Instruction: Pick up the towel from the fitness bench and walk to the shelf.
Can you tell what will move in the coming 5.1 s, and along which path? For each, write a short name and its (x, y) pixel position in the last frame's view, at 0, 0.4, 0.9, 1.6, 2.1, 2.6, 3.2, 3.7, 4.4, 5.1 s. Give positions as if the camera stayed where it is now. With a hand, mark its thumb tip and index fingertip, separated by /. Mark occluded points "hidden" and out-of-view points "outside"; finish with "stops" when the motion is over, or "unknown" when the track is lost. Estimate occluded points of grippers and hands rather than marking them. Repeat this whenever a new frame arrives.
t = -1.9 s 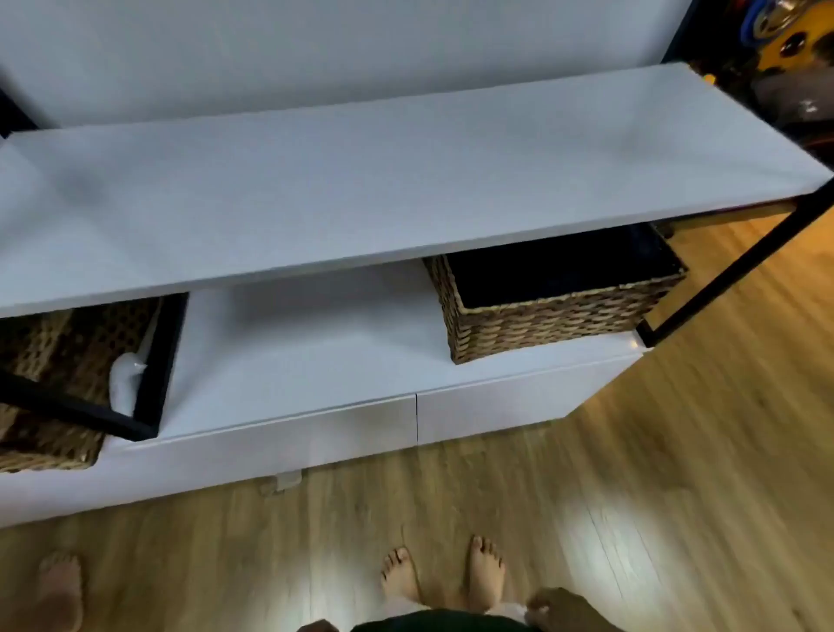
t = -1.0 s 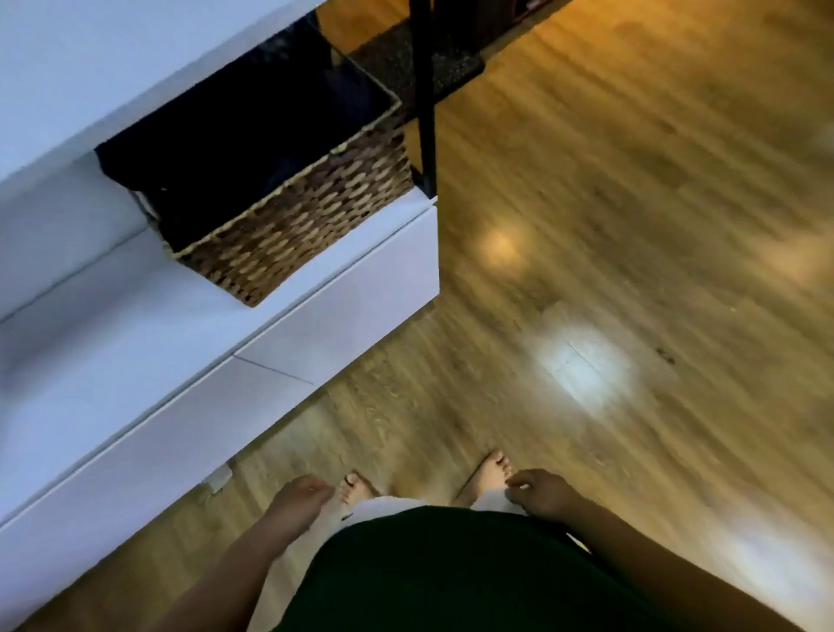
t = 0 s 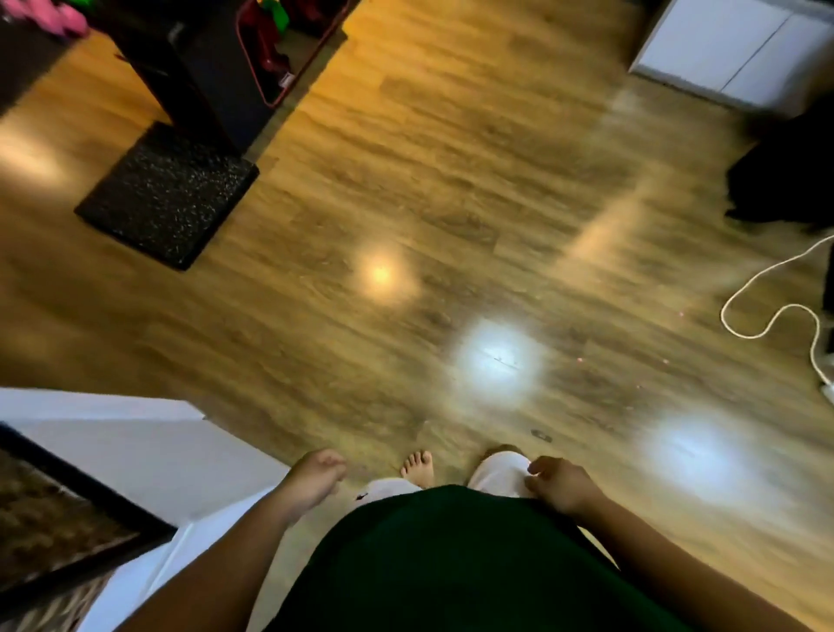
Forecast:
left hand: (345, 458)/(347, 465) (338, 288)/(339, 295) (315, 139)/(319, 155) outside outside outside outside/(196, 6) outside outside outside
right hand: (523, 467)/(522, 473) (487, 240)/(484, 246) (424, 95)/(432, 111) outside outside outside outside outside outside outside

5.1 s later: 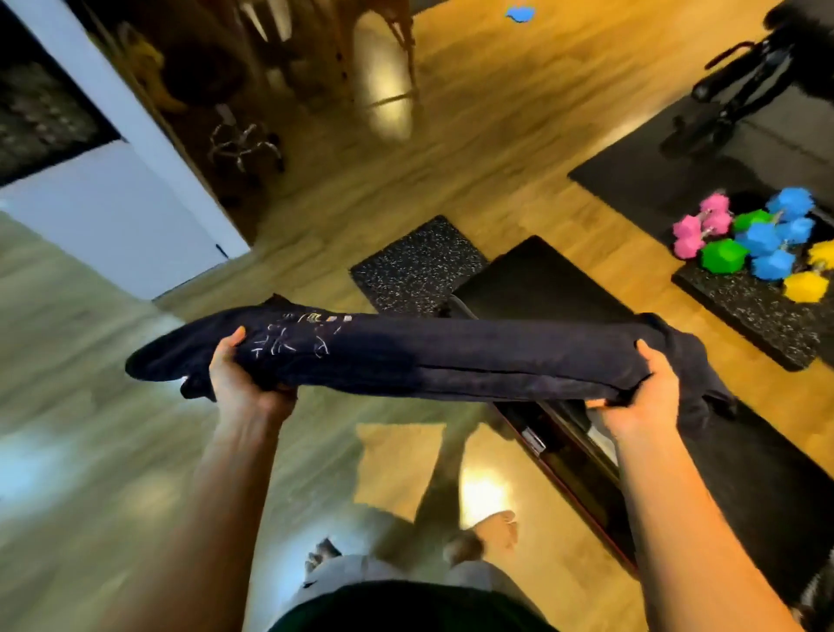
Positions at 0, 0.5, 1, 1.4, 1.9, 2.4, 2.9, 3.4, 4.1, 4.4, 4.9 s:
navy towel with white logo: (443, 356) (39, 502) outside outside outside outside outside outside outside outside outside
left hand: (256, 326)/(266, 320) outside outside outside outside outside outside outside outside outside outside
right hand: (632, 338)/(617, 339) (165, 362)/(167, 370) outside outside outside outside outside outside outside outside outside

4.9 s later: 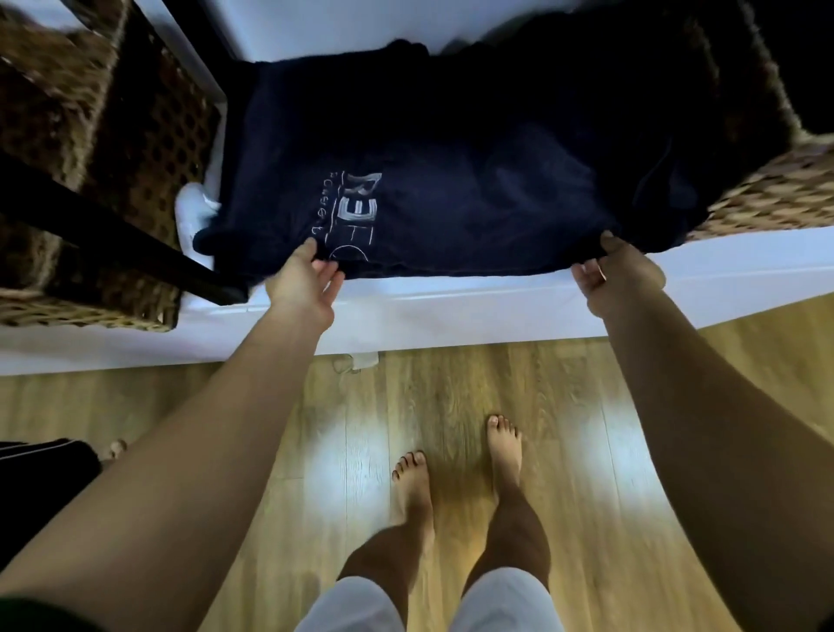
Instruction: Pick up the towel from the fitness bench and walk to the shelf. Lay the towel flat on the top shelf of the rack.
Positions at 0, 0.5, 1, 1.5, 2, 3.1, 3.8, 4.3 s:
navy towel with white logo: (463, 169) (455, 170) (468, 176) (524, 257) hidden hidden outside outside
left hand: (318, 241)/(318, 252) (297, 219)/(296, 223) (252, 190)/(270, 184) (31, 216)/(61, 215) unknown
right hand: (599, 235)/(601, 245) (630, 196)/(614, 198) (711, 162)/(675, 158) outside unknown

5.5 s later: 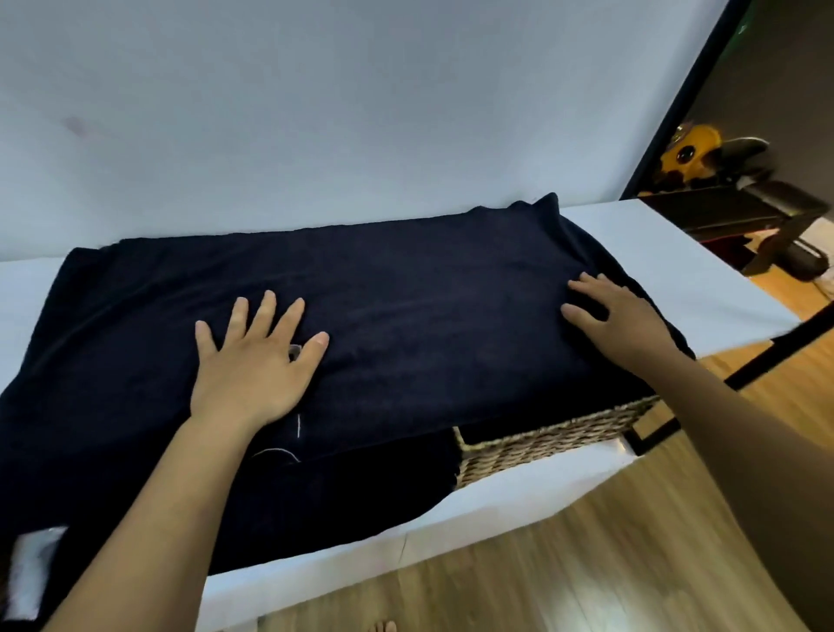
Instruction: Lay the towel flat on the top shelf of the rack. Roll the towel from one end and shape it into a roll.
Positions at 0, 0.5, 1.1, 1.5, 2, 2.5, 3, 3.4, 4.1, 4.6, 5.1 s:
navy towel with white logo: (345, 332) (345, 332) (345, 332) (345, 332) (345, 332) (496, 292) (562, 284) (564, 280) (543, 293) (546, 284) (545, 293)
left hand: (318, 334)/(296, 298) (537, 362)/(523, 314) (583, 289)/(574, 259) (599, 239)/(576, 219) (566, 220)/(588, 229) (546, 224)/(555, 216) (577, 203)/(595, 195) (619, 217)/(626, 212) (569, 192)/(559, 190) (618, 230)/(615, 213) (560, 202)/(555, 197)
right hand: (566, 308)/(570, 283) (608, 334)/(590, 302) (630, 324)/(613, 292) (633, 319)/(614, 290) (653, 321)/(638, 309) (671, 342)/(690, 343) (732, 327)/(738, 327) (677, 286)/(678, 275) (674, 293)/(675, 281) stops

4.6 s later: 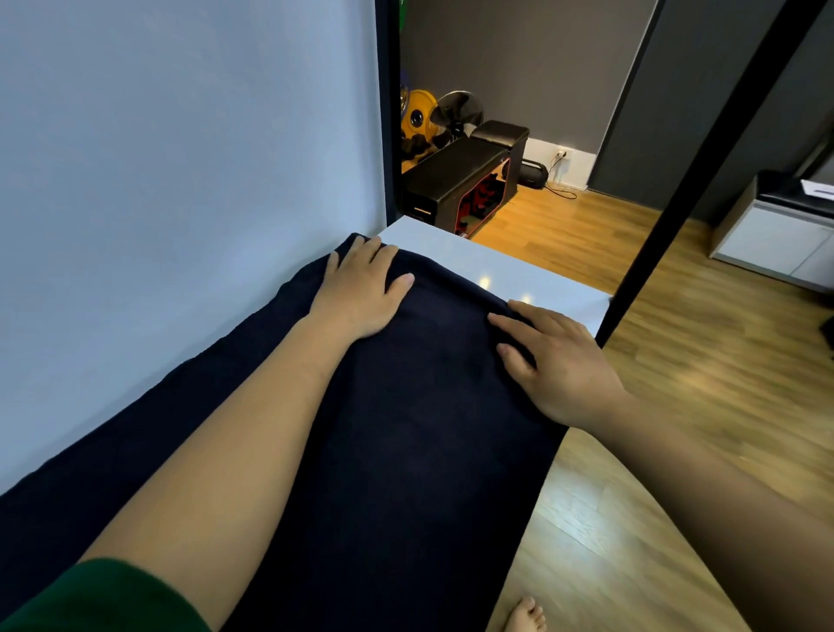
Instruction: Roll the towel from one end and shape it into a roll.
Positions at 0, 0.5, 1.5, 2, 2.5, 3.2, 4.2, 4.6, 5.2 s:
navy towel with white logo: (358, 450) (364, 444) (369, 416) (370, 422) (356, 427) (372, 428) (356, 412) (366, 411) (349, 424)
left hand: (405, 275)/(392, 251) (323, 268)/(314, 262) (364, 254)/(370, 253) (347, 244)/(358, 251) (377, 256)/(391, 255) (351, 265)/(358, 269) (382, 260)/(410, 266) (382, 256)/(392, 251) (382, 259)/(398, 254)
right hand: (503, 344)/(491, 315) (503, 345)/(489, 318) (577, 350)/(589, 347) (608, 336)/(596, 337) (530, 319)/(538, 289) (558, 328)/(541, 317) (500, 324)/(512, 315) (520, 306)/(515, 292) (499, 314)/(506, 305)

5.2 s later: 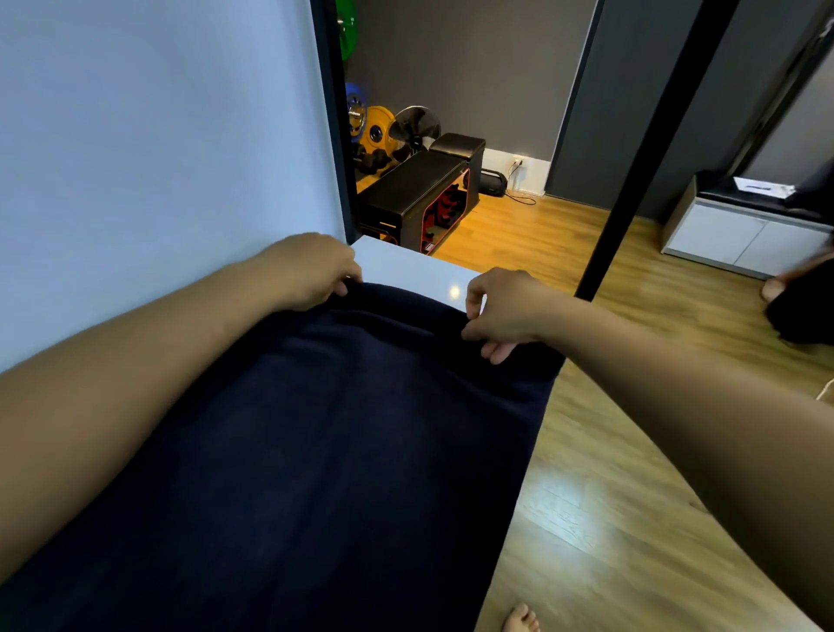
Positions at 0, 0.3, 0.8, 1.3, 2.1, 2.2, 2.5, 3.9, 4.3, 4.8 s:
navy towel with white logo: (319, 456) (328, 453) (320, 462) (312, 481) (300, 485) (305, 475) (333, 443) (330, 453) (373, 419) (362, 432)
left hand: (342, 284)/(359, 276) (344, 290)/(387, 286) (339, 288)/(375, 275) (310, 298)/(331, 293) (332, 314)/(363, 304) (333, 316)/(365, 305) (362, 290)/(391, 267) (353, 320)/(370, 297) (367, 287)/(386, 255) (355, 298)/(386, 266)
right hand: (461, 332)/(468, 322) (456, 335)/(467, 315) (465, 335)/(472, 307) (455, 359)/(459, 352) (423, 366)/(435, 327) (427, 368)/(442, 317) (450, 335)/(472, 317) (419, 329)/(443, 314) (436, 316)/(466, 293) (405, 347)/(446, 286)

